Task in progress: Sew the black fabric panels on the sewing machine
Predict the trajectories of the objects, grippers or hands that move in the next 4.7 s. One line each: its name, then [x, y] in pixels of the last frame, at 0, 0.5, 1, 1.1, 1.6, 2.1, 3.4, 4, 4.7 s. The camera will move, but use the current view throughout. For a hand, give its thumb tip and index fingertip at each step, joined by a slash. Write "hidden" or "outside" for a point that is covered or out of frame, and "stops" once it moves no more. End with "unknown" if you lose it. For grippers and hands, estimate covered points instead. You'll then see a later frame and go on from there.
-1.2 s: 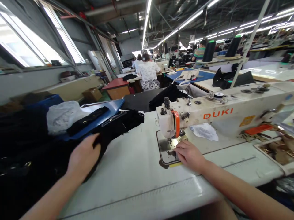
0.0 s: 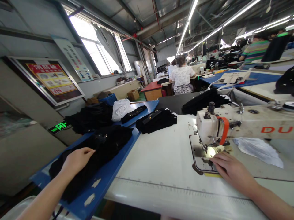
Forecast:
black fabric panel: [87, 154] [139, 162] [176, 159] [176, 160] [172, 156] stops
small white label: hidden hidden hidden hidden hidden [203, 157] [187, 148] [187, 149] [206, 155]
left hand: [92, 149]/[93, 154] [155, 144]/[153, 148] [194, 167]/[194, 154] [195, 173]/[197, 157] [187, 169]/[193, 154] [200, 158]/[204, 156] [201, 158]/[204, 160] [201, 158]/[205, 161] [205, 160]/[207, 160]
right hand: [214, 162]/[208, 162] [214, 159]/[209, 161] [257, 155]/[248, 153] [260, 153]/[256, 153] [256, 151]/[252, 152] [206, 158]/[204, 157] [211, 176]/[206, 172] [211, 176]/[206, 172] [209, 162]/[208, 161]

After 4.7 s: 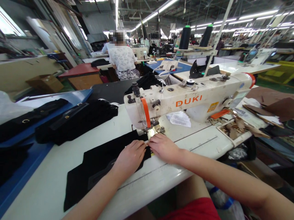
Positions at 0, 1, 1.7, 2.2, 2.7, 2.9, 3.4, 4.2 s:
black fabric panel: [105, 167] [108, 159] [107, 159] [107, 159] [108, 158] [108, 158] [107, 156] [37, 147]
small white label: [146, 143] [145, 138] [145, 137] [129, 140] [129, 140] [129, 140] hidden hidden
left hand: [144, 149]/[147, 147] [144, 139]/[146, 132] [144, 142]/[147, 137] [144, 144]/[148, 138] [144, 144]/[148, 137] [144, 143]/[148, 137] [144, 141]/[147, 135] [32, 149]/[43, 135]
right hand: [149, 149]/[149, 147] [149, 141]/[150, 142] [150, 140]/[150, 141] [149, 139]/[150, 140] [150, 141]/[151, 141] [150, 140]/[151, 141] [151, 140]/[152, 141] [152, 144]/[150, 147]

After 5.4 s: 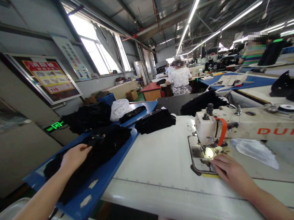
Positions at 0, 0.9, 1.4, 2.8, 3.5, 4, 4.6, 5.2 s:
black fabric panel: [85, 153] [170, 163] [170, 158] [173, 158] stops
small white label: hidden hidden hidden hidden hidden hidden [201, 159] [202, 153]
left hand: [91, 143]/[88, 149] [194, 165]/[192, 153] [197, 167]/[198, 152] [204, 173]/[207, 162] [209, 176]/[211, 166] [209, 178]/[212, 170] [199, 160]/[199, 158] [197, 153]/[200, 156]
right hand: [214, 165]/[209, 165] [214, 159]/[210, 161] [257, 153]/[255, 153] [256, 148]/[252, 148] [253, 156]/[246, 153] [258, 160]/[254, 162] [219, 160]/[213, 159] [205, 177]/[200, 169]

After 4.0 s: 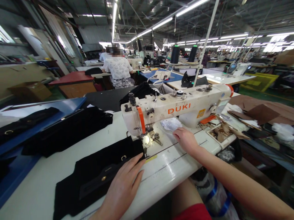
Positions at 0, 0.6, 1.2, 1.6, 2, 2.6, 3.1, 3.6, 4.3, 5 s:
black fabric panel: [99, 175] [100, 173] [100, 174] [100, 173] [100, 174] [99, 176] [102, 167] [104, 166] [103, 165] [94, 181]
small white label: hidden [135, 157] [138, 149] [139, 149] [140, 149] [142, 150] [143, 144] hidden hidden [137, 152]
left hand: [142, 173]/[146, 161] [133, 160]/[134, 156] [133, 152]/[137, 152] [137, 154]/[141, 155] [139, 153]/[143, 154] [139, 159]/[144, 153] [140, 154]/[144, 146] [141, 152]/[145, 144] [141, 151]/[144, 145] [135, 165]/[139, 154]
right hand: [175, 135]/[174, 137] [149, 149]/[146, 151] [142, 172]/[137, 166] [142, 172]/[138, 167] [142, 171]/[137, 166] [145, 155]/[144, 155] [146, 147]/[146, 148] [146, 146]/[146, 148] [146, 147]/[146, 149] [148, 149]/[147, 151]

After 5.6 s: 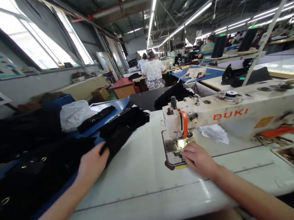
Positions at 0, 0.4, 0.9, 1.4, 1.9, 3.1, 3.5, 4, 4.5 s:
black fabric panel: [115, 139] [122, 122] stops
black fabric panel: hidden hidden [5, 198] outside [111, 164] [144, 167] [143, 167] [142, 163] [142, 163]
small white label: hidden hidden hidden hidden hidden [212, 131] [201, 143] [170, 155] [173, 146]
left hand: [105, 147]/[108, 142] [129, 118]/[123, 112] [48, 159]/[49, 161] [14, 153]/[13, 161] [128, 151]/[124, 154] [171, 172]/[171, 155] [172, 174]/[172, 156] [167, 163]/[159, 142] [170, 148]/[173, 148]
right hand: [184, 155]/[180, 157] [185, 155]/[181, 159] [183, 157]/[179, 159] [184, 156]/[181, 158] [182, 154]/[180, 157] [215, 133]/[215, 136] [206, 143]/[205, 146] [180, 151]/[179, 154] [179, 148]/[175, 147]

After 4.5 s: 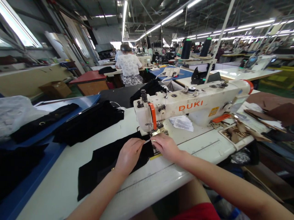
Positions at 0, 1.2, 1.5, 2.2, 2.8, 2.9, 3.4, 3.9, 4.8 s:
black fabric panel: [113, 164] [113, 162] [112, 163] [113, 164] [115, 161] [115, 161] [116, 160] stops
small white label: [147, 141] [149, 142] [149, 142] [149, 144] [150, 139] [150, 140] [150, 139] [135, 143] [135, 143]
left hand: [143, 143]/[147, 143] [144, 147]/[150, 146] [145, 147]/[150, 146] [146, 146]/[150, 139] [148, 141]/[151, 137] [148, 142]/[151, 137] [148, 141]/[151, 137] [148, 147]/[153, 142] [149, 147]/[153, 141]
right hand: [152, 143]/[149, 142] [153, 160]/[150, 157] [154, 152]/[151, 151] [153, 148]/[154, 149] [155, 142]/[155, 143] stops

